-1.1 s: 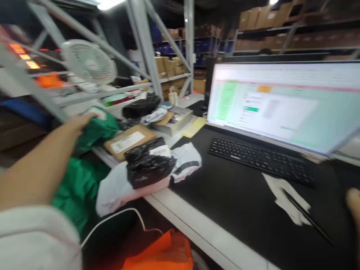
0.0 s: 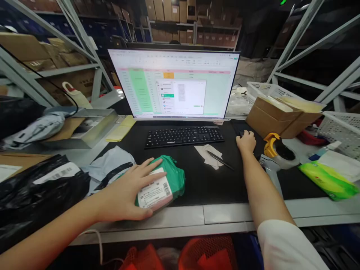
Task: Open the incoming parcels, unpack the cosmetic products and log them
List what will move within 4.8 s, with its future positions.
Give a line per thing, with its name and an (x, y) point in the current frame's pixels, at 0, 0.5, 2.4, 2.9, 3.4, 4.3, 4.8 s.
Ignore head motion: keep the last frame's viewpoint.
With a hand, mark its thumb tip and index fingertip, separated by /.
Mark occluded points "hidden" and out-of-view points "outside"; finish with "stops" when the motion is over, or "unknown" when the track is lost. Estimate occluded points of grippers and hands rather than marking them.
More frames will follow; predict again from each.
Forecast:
green plastic mailer parcel: (159, 182) (149, 191) (149, 191) (149, 191) (149, 191) (168, 176) (178, 168)
grey handheld barcode scanner: (270, 166) (270, 166) (270, 166) (270, 166) (270, 166) (272, 172) (285, 199)
left hand: (147, 209)/(165, 174) (108, 215)/(119, 194) unknown
right hand: (239, 137)/(244, 132) (241, 137)/(246, 132) (240, 135)/(243, 131) (239, 137)/(245, 134) (243, 133)/(251, 131) (264, 174)/(275, 180) (274, 211)/(270, 206)

